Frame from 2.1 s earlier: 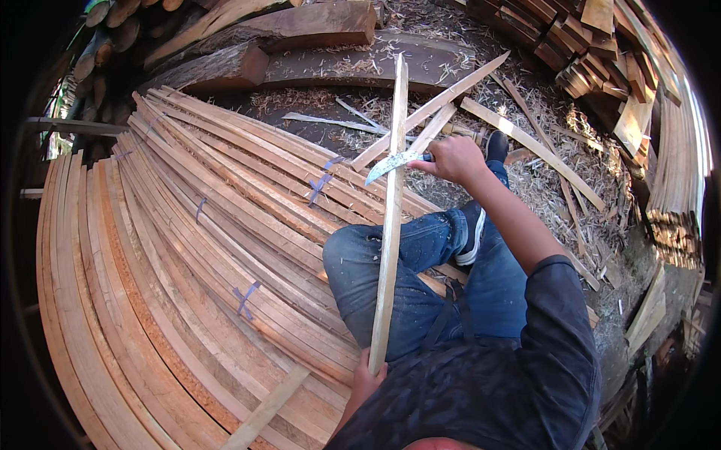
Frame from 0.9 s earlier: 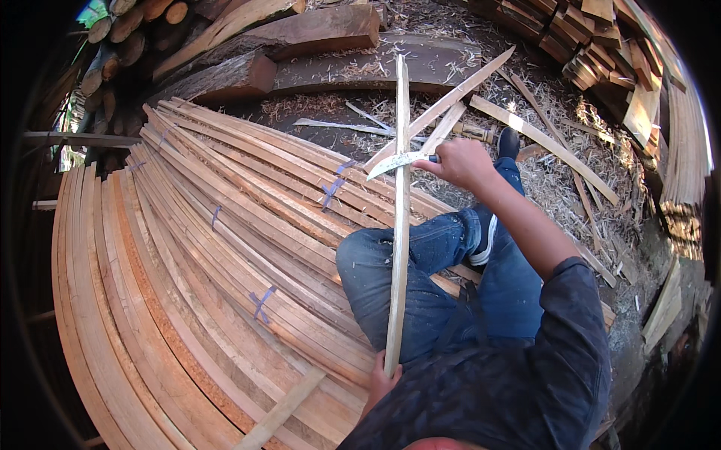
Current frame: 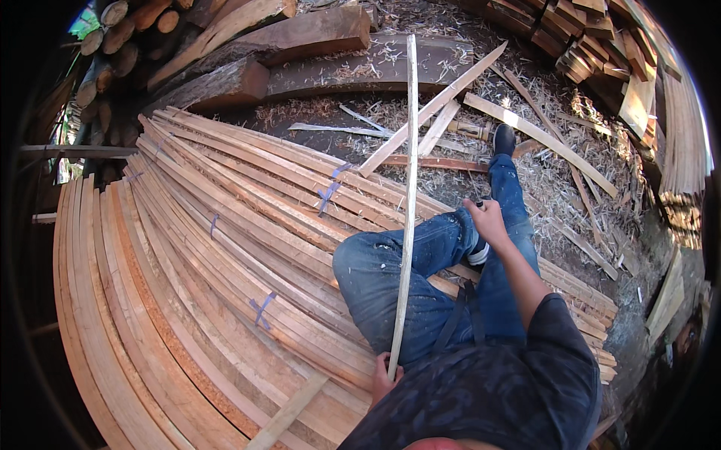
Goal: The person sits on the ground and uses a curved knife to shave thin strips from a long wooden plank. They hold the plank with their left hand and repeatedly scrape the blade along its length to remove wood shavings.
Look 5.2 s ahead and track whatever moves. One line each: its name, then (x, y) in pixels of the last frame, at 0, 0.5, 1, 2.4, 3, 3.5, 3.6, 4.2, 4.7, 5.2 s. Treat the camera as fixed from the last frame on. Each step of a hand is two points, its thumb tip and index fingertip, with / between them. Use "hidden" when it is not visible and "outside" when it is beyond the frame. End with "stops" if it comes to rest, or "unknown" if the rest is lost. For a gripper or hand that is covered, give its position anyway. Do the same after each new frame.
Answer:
long pale wooden plank: (410, 214) (425, 219) (428, 216) (433, 200) (416, 260) (418, 271) (426, 268) (388, 245) (387, 249) (390, 255)
curved knife with dark handle: (478, 206) (455, 165) (431, 228) (468, 222) (447, 215) (446, 229) (449, 230) (436, 270) (415, 247) (436, 229)
left hand: (402, 367)/(390, 355) (412, 369)/(390, 352) (412, 369)/(390, 352) (412, 361)/(385, 346) (393, 375)/(363, 367) (385, 321)/(366, 307) (405, 313)/(390, 304) (380, 309)/(365, 309) (399, 302)/(357, 290) (400, 299)/(362, 288)
right hand: (461, 202)/(474, 219) (480, 183)/(487, 181) (467, 213)/(473, 210) (457, 217)/(465, 228) (432, 227)/(440, 233) (426, 257)/(432, 260) (432, 264)/(434, 262) (443, 283)/(466, 284) (424, 253)/(459, 242) (443, 223)/(475, 213)

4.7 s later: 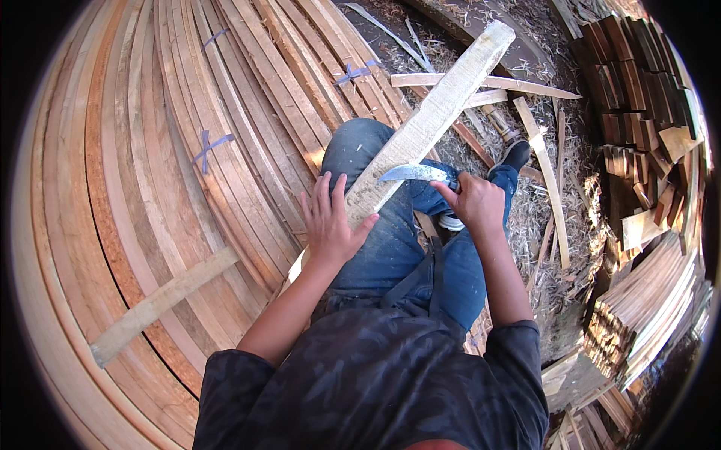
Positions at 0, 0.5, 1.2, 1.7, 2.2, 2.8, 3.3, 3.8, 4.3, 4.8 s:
long pale wooden plank: (401, 155) (402, 163) (403, 161) (407, 157) (407, 152) (410, 149) (408, 146) (408, 144) (414, 138) (416, 138)
curved knife with dark handle: (428, 173) (452, 172) (509, 140) (421, 180) (519, 144) (510, 131) (468, 136) (453, 136) (447, 137) (429, 168)
right hand: (434, 184)/(469, 198) (465, 171)/(494, 185) (505, 163)/(510, 181) (443, 179)/(452, 189) (507, 156)/(511, 165) (505, 150)/(509, 157) (483, 148)/(489, 142) (463, 150)/(466, 148) (448, 158)/(451, 157) (452, 171)/(457, 168)

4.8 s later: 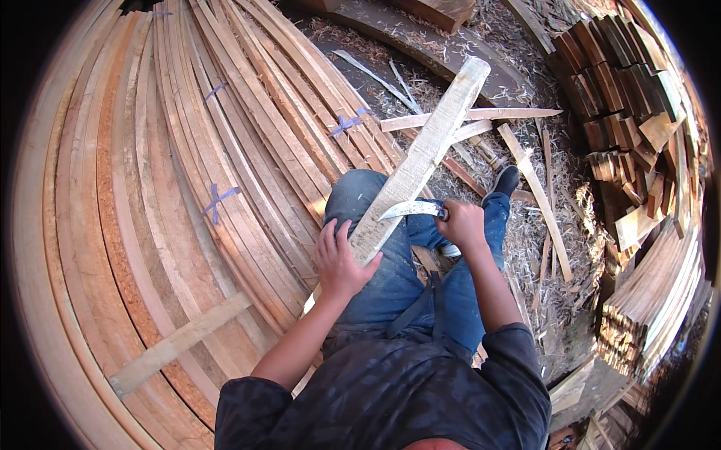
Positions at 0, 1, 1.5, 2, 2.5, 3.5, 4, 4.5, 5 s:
long pale wooden plank: (407, 183) (386, 218) (382, 223) stops
curved knife with dark handle: (421, 208) (384, 275) (400, 259) (391, 265) (470, 222) (396, 258) (388, 256) (471, 209) (401, 244)
left hand: (377, 255)/(346, 224) (356, 294)/(321, 254) (362, 289)/(324, 256) stops
right hand: (443, 209)/(447, 205) (400, 287)/(415, 285) (412, 274)/(424, 270) (401, 292)/(404, 283) (455, 253)/(457, 249) (413, 276)/(417, 262) (402, 274)/(411, 265) (469, 238)/(476, 241) (416, 257)/(436, 255)

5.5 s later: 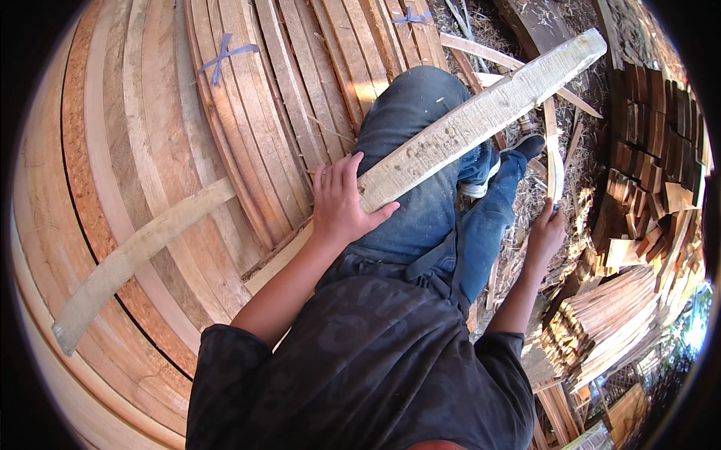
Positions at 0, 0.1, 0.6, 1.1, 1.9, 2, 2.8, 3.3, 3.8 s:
long pale wooden plank: (442, 142) (444, 140) (446, 137) (444, 128) (439, 131) (440, 130) (435, 118) (428, 115) (421, 114)
curved knife with dark handle: (557, 180) (576, 201) (552, 137) (432, 175) (444, 179) (430, 178) (435, 155) (502, 142) (448, 149)
left hand: (395, 205)/(361, 155) (393, 203)/(359, 154) (392, 203)/(356, 154) (387, 203)/(353, 151) (387, 203)/(353, 151) (386, 203)/(353, 151) (381, 203)/(347, 150) (377, 204)/(344, 151) (374, 201)/(342, 148)
right hand: (544, 204)/(546, 215) (561, 212)/(558, 221) (542, 167)/(545, 184) (445, 191)/(465, 197) (454, 193)/(470, 191) (450, 189)/(468, 189) (445, 169)/(465, 175) (506, 161)/(511, 171) (456, 161)/(477, 165)

